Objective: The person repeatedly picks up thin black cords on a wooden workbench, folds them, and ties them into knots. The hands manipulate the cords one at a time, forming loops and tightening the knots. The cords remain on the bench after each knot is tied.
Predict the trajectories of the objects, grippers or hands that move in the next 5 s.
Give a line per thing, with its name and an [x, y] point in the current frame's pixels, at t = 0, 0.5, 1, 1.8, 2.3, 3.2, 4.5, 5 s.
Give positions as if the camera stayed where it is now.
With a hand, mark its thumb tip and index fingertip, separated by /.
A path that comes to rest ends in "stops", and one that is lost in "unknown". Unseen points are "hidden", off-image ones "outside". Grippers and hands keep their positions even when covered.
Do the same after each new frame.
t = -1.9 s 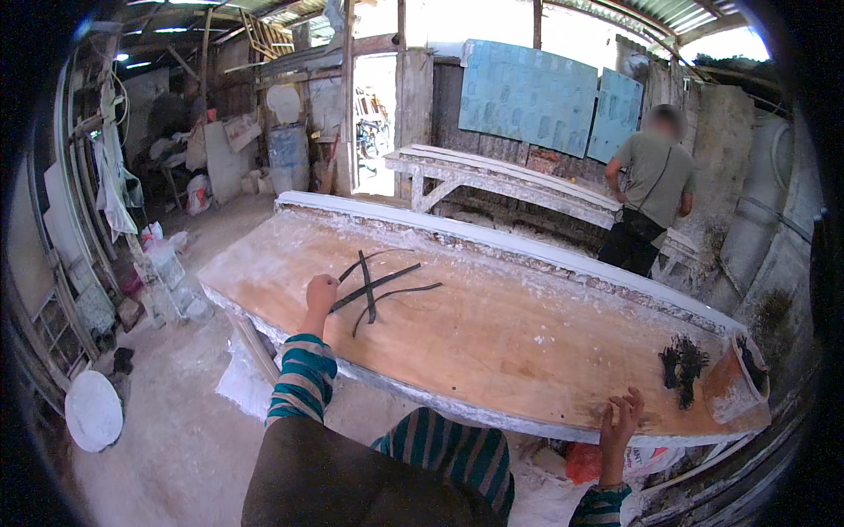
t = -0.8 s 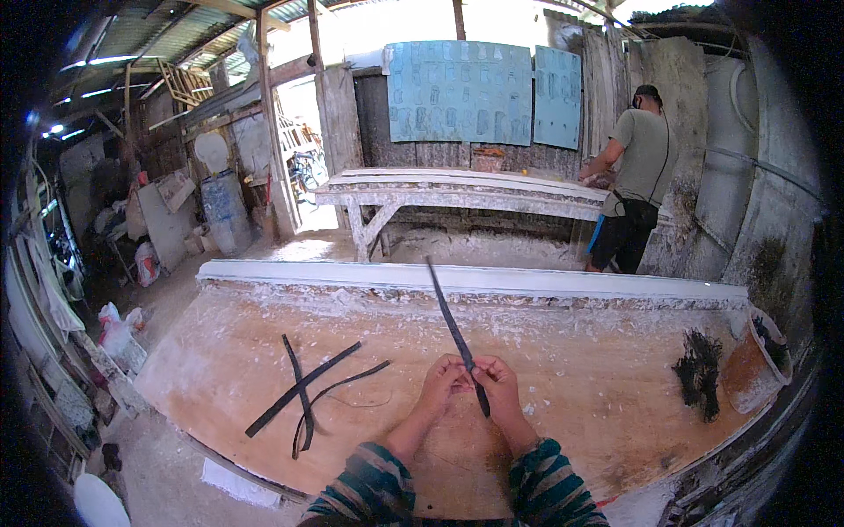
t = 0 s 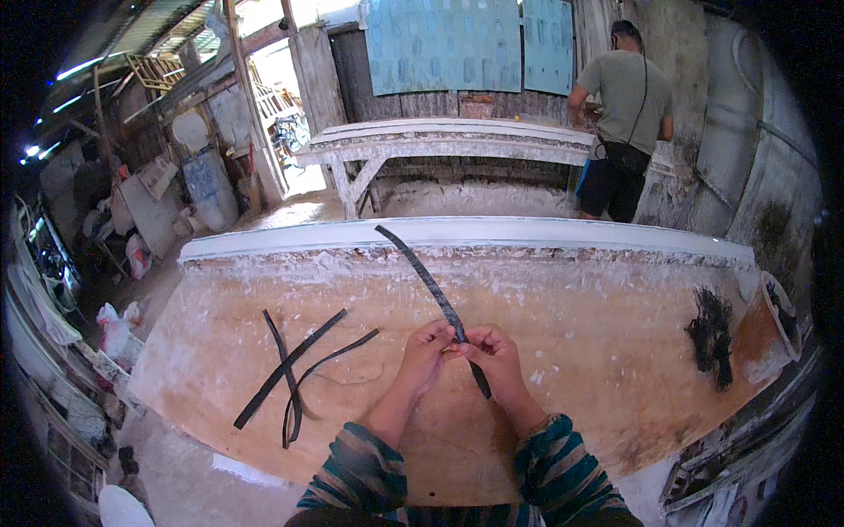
black plastic cord: [448, 312] [453, 315] [458, 323] [465, 331] [461, 330] [462, 326] [463, 331] [465, 350]
left hand: [450, 328]/[457, 326] [459, 337]/[463, 333] [460, 334]/[461, 338] [465, 333]/[462, 334] [462, 336]/[460, 336] [454, 328]/[453, 339] stops
right hand: [465, 346]/[464, 337] [459, 348]/[467, 343] [474, 341]/[474, 342] [479, 334]/[477, 337] [470, 338]/[472, 338] [463, 347]/[463, 347] [467, 341]/[471, 349] [467, 338]/[469, 346]

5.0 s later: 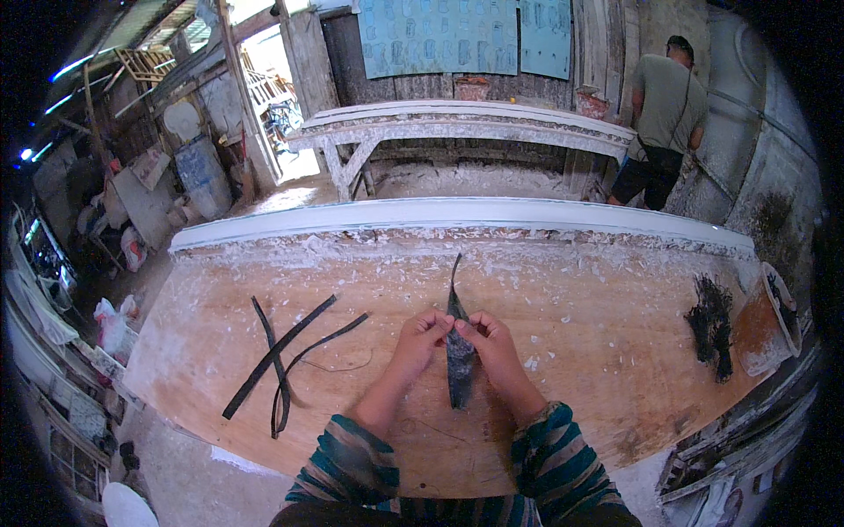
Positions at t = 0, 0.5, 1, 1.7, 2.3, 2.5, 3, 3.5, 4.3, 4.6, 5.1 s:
black plastic cord: [458, 335] [462, 318] [465, 321] [462, 330] [468, 347] [465, 345] [463, 350] [457, 350] [463, 356] [455, 358] [444, 360]

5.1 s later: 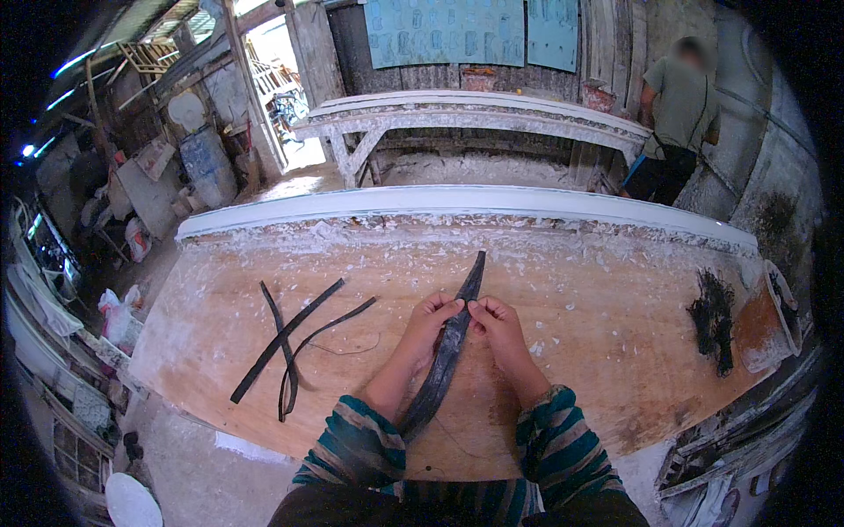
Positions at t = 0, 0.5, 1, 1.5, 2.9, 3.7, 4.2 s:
black plastic cord: [450, 344] [452, 341] [451, 334] [462, 329] [461, 330] [429, 319] [308, 306]
black plastic cord: hidden hidden hidden hidden hidden [444, 286] [463, 337]
left hand: [460, 301]/[457, 306] [457, 297]/[455, 305] [440, 288]/[439, 293] [461, 302]/[457, 310] [466, 315]/[470, 309] [378, 284]/[387, 275] [282, 256]/[288, 257]
right hand: [473, 305]/[472, 318] [477, 302]/[477, 316] [461, 317]/[461, 322] [474, 304]/[471, 308] [471, 318]/[474, 317] [475, 313]/[477, 306] [465, 316]/[469, 310]

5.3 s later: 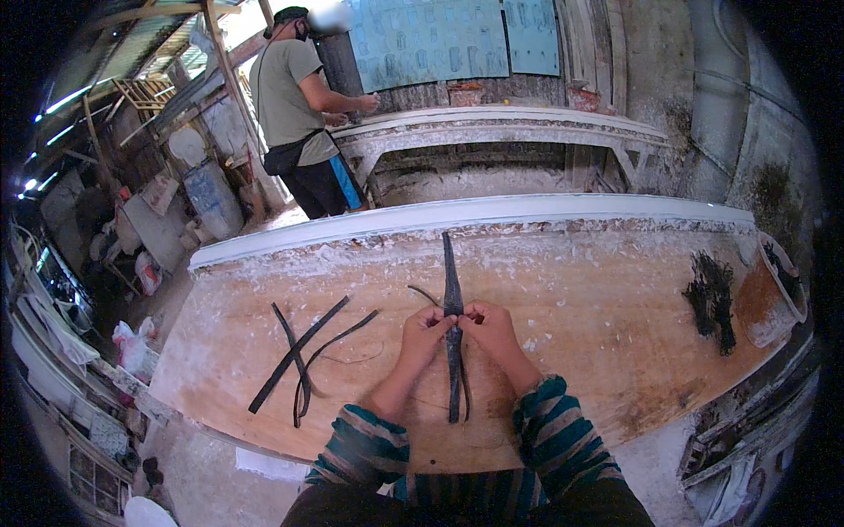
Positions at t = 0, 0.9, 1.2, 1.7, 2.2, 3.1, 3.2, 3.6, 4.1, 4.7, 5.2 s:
black plastic cord: [454, 329] [458, 335] [455, 339] [454, 339] [449, 341] [453, 351] [454, 349] [450, 346] [432, 309] [325, 304] [378, 311]
black plastic cord: hidden hidden hidden hidden hidden hidden hidden hidden hidden [534, 281] [493, 330]
left hand: [452, 318]/[447, 325] [455, 323]/[461, 318] [450, 317]/[456, 320] [444, 310]/[449, 313] [451, 318]/[450, 318] [456, 323]/[458, 320] [455, 320]/[459, 317] [448, 317]/[454, 317] [412, 297]/[411, 297] [300, 300]/[309, 303] [375, 291]/[379, 287]
right hand: [462, 318]/[462, 318] [458, 325]/[466, 323] [460, 319]/[461, 322] [458, 321]/[457, 323] [459, 317]/[458, 315] [459, 323]/[464, 323] [459, 322]/[464, 322] [460, 319]/[460, 319] [472, 314]/[477, 319] [559, 274]/[556, 280] [500, 292]/[500, 300]

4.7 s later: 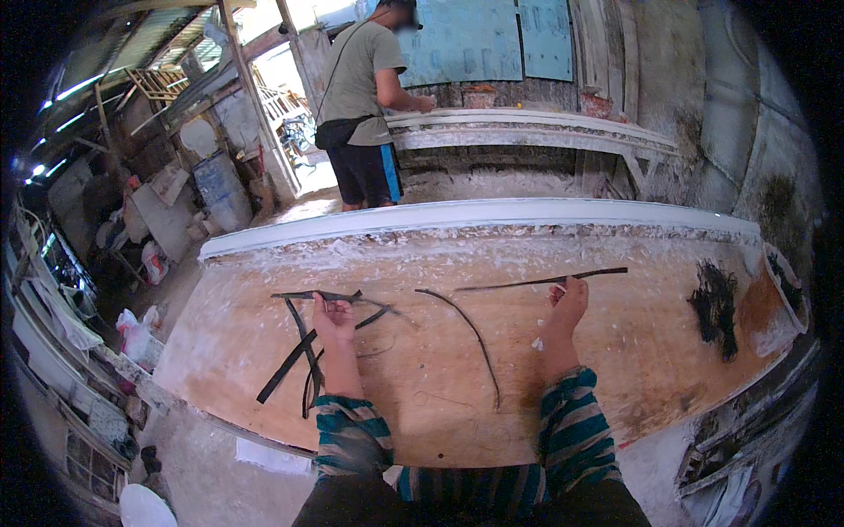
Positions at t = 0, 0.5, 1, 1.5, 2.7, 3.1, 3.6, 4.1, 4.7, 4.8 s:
black plastic cord: [338, 296] [391, 305] [457, 328] [463, 335] [471, 328] [472, 331] [471, 290] [553, 280] [544, 278] [538, 279]
black plastic cord: [546, 281] [505, 326] [480, 356] stops
black plastic cord: hidden hidden hidden hidden hidden hidden hidden [380, 306] [466, 334] [469, 334]
left hand: [313, 292]/[322, 295] [389, 285]/[393, 281] [453, 305]/[454, 301] [463, 311]/[464, 308] [470, 317]/[469, 319] [470, 324]/[472, 318] [423, 289]/[430, 293] [358, 281]/[363, 285] [466, 320]/[459, 313] [467, 315]/[458, 301]
right hand: [570, 275]/[566, 281] [512, 291]/[511, 298] [480, 309]/[481, 313] [468, 325]/[472, 327] [478, 320]/[482, 322] [474, 323]/[479, 325] [507, 300]/[507, 303] [573, 276]/[568, 279] [553, 274]/[553, 275] [544, 275]/[543, 277]

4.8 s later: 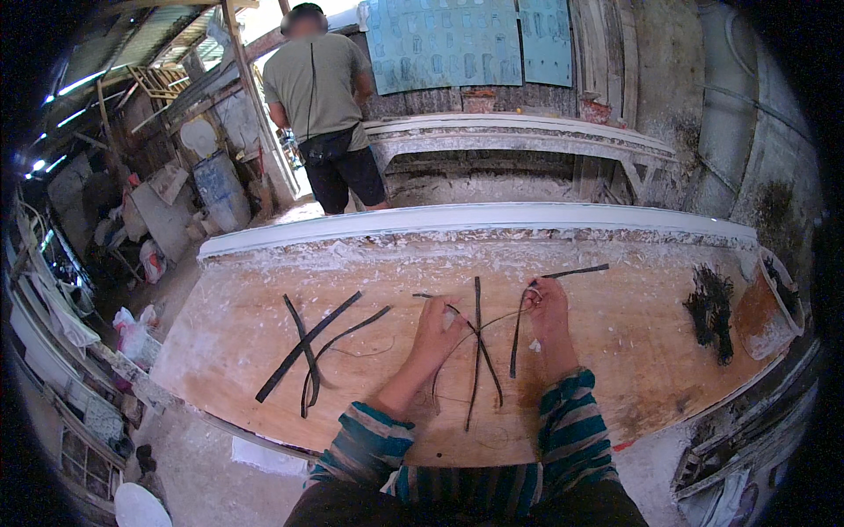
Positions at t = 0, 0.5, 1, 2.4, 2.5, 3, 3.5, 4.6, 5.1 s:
black plastic cord: [534, 282] [480, 303] [485, 294] [460, 244] [454, 245] [444, 253] [469, 261] [450, 260] [449, 260]
left hand: [464, 317]/[455, 303] [466, 315]/[471, 316] [452, 310]/[458, 306] [458, 303]/[459, 301] [458, 308]/[462, 307] [467, 309]/[470, 304] [470, 313]/[473, 312] [467, 314]/[470, 315] [465, 317]/[469, 319]
right hand: [540, 279]/[539, 280] [492, 299]/[495, 300] [533, 280]/[522, 275] [520, 293]/[514, 284] [491, 303]/[487, 301] [478, 311]/[477, 307] [477, 318]/[478, 316] [476, 328]/[477, 318] [475, 330]/[474, 318]

